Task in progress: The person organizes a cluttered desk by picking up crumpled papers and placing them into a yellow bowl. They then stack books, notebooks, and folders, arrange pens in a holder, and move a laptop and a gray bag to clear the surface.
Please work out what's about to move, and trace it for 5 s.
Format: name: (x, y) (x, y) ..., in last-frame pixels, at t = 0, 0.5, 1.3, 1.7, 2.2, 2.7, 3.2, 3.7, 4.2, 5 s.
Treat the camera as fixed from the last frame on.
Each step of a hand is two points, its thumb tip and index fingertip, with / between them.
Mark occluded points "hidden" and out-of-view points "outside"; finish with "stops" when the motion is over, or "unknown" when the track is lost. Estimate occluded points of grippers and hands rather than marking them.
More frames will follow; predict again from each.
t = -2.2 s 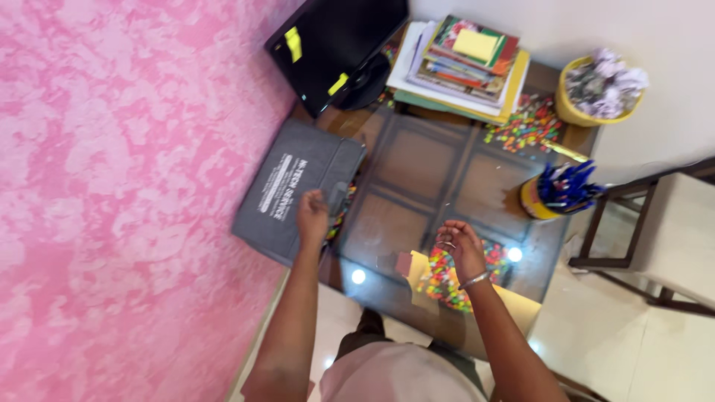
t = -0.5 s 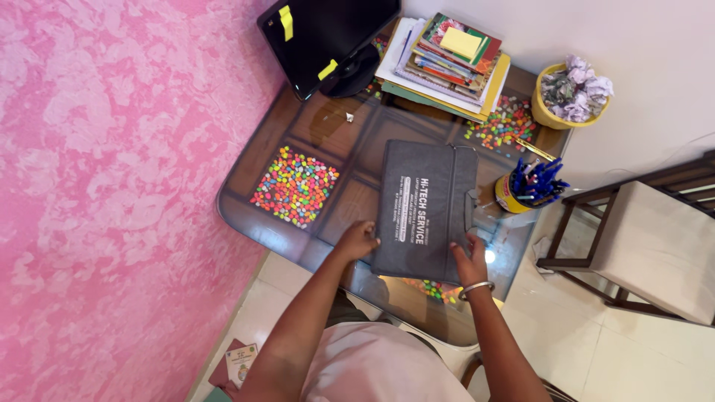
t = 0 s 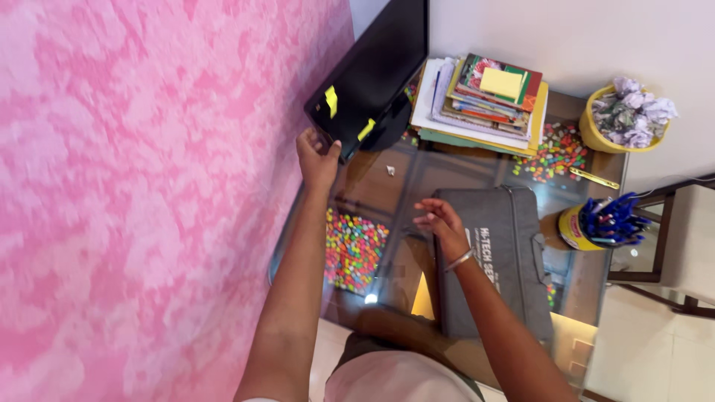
black computer monitor: (374, 76) (374, 78) (347, 167) (318, 198) (309, 192) (316, 189) (318, 189) (308, 188) (312, 182) (314, 177)
left hand: (339, 142)/(316, 130) (332, 139)/(327, 130) (330, 231)/(314, 207) (310, 275)/(301, 265) (288, 282)/(277, 260) (286, 278)/(272, 246) (288, 276)/(275, 245) (280, 273)/(273, 266) (278, 264)/(272, 259) (309, 281)/(274, 264)
right hand: (431, 215)/(425, 203) (403, 166)/(390, 162) (377, 210)/(353, 219) (362, 234)/(333, 250) (339, 240)/(315, 249) (344, 258)/(346, 233) (357, 268)/(352, 240) (362, 267)/(355, 239) (358, 265)/(354, 239) (367, 262)/(367, 239)

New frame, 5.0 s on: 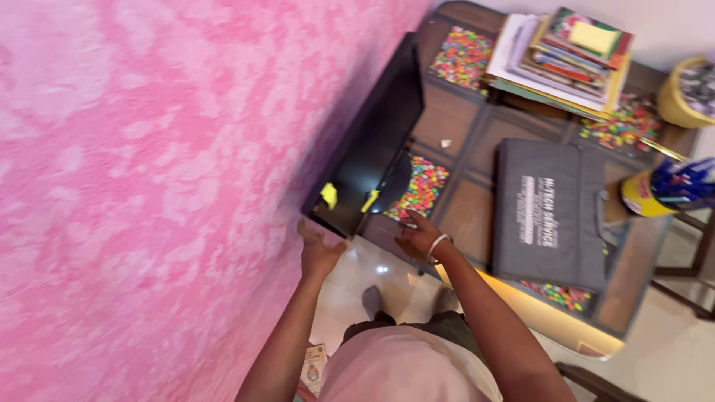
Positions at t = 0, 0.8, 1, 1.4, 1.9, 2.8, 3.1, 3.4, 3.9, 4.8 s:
gray laptop bag: (550, 212) (526, 218) (521, 216) (515, 225) (481, 245) (442, 259) (458, 280) (470, 296) stops
black computer monitor: (369, 140) (336, 212) stops
stack of books and papers: (562, 61) (562, 61) (562, 61) (562, 61) (562, 61) (562, 61) (562, 61) (562, 61) (554, 68) (503, 66)
left hand: (348, 243)/(314, 222) (489, 260)/(463, 239) (489, 260)/(463, 239) (492, 276)/(465, 255) (508, 314)/(475, 300) (497, 314)/(456, 324) (505, 261)/(477, 275) (530, 180)/(506, 182) (568, 100)/(525, 125) (527, 100)/(490, 116)
right hand: (403, 230)/(403, 208) (546, 254)/(572, 236) (540, 255)/(567, 234) (551, 246)/(554, 237) (531, 252)/(528, 232) (476, 246)/(476, 215) (493, 240)/(485, 210) (567, 102)/(555, 102) (585, 58)/(565, 88) (527, 81)/(520, 92)

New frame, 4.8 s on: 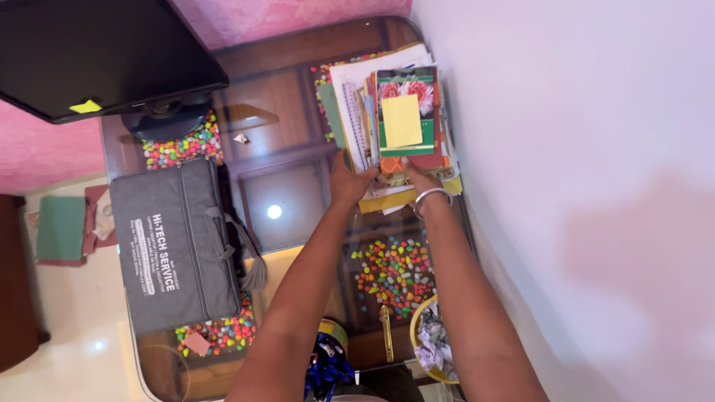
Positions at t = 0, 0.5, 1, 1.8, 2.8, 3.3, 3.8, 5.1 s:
black computer monitor: (106, 54) (106, 54) (106, 54) (106, 54) (106, 54) (106, 54) (106, 54) (150, 46)
stack of books and papers: (394, 123) (395, 109) (391, 96) (389, 108) stops
yellow bowl of crumpled paper: (433, 339) (433, 339) (433, 339) (461, 337) (457, 297) stops
yellow holder with blue pens: (327, 360) (327, 360) (327, 360) (327, 360) (307, 391) (305, 325) (327, 247) (336, 237)
left hand: (375, 170)/(343, 151) (372, 140)/(359, 138) (364, 188)/(355, 172) (430, 332)/(428, 313) (270, 351)/(286, 343) (278, 312)/(293, 297) (309, 242)/(320, 229) (58, 106)/(23, 87)
right hand: (405, 159)/(408, 167) (412, 128)/(416, 149) (412, 152)/(420, 157) (497, 357)/(487, 348) (358, 358)/(350, 351) (358, 290)/(344, 286) (374, 221)/(370, 216) (248, 43)/(243, 26)

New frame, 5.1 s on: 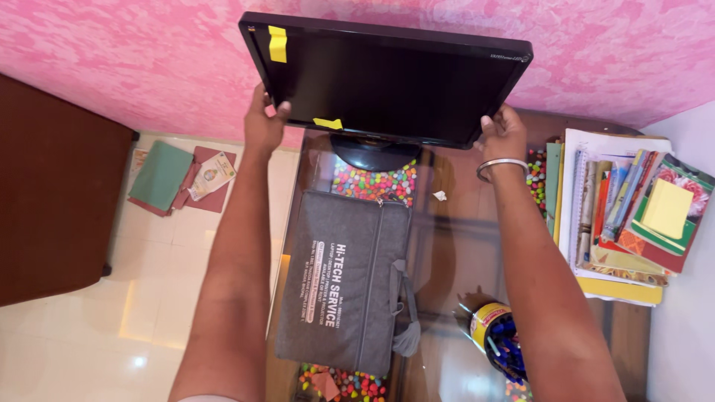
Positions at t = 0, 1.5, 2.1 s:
gray laptop bag: (344, 281) (313, 272) (300, 268)
black computer monitor: (385, 84) (427, 96) (427, 96)
left hand: (285, 104)/(270, 78) (277, 251)/(260, 235) (248, 306)/(240, 291)
right hand: (485, 120)/(487, 104) (387, 256)/(393, 251) (332, 301)/(353, 277)

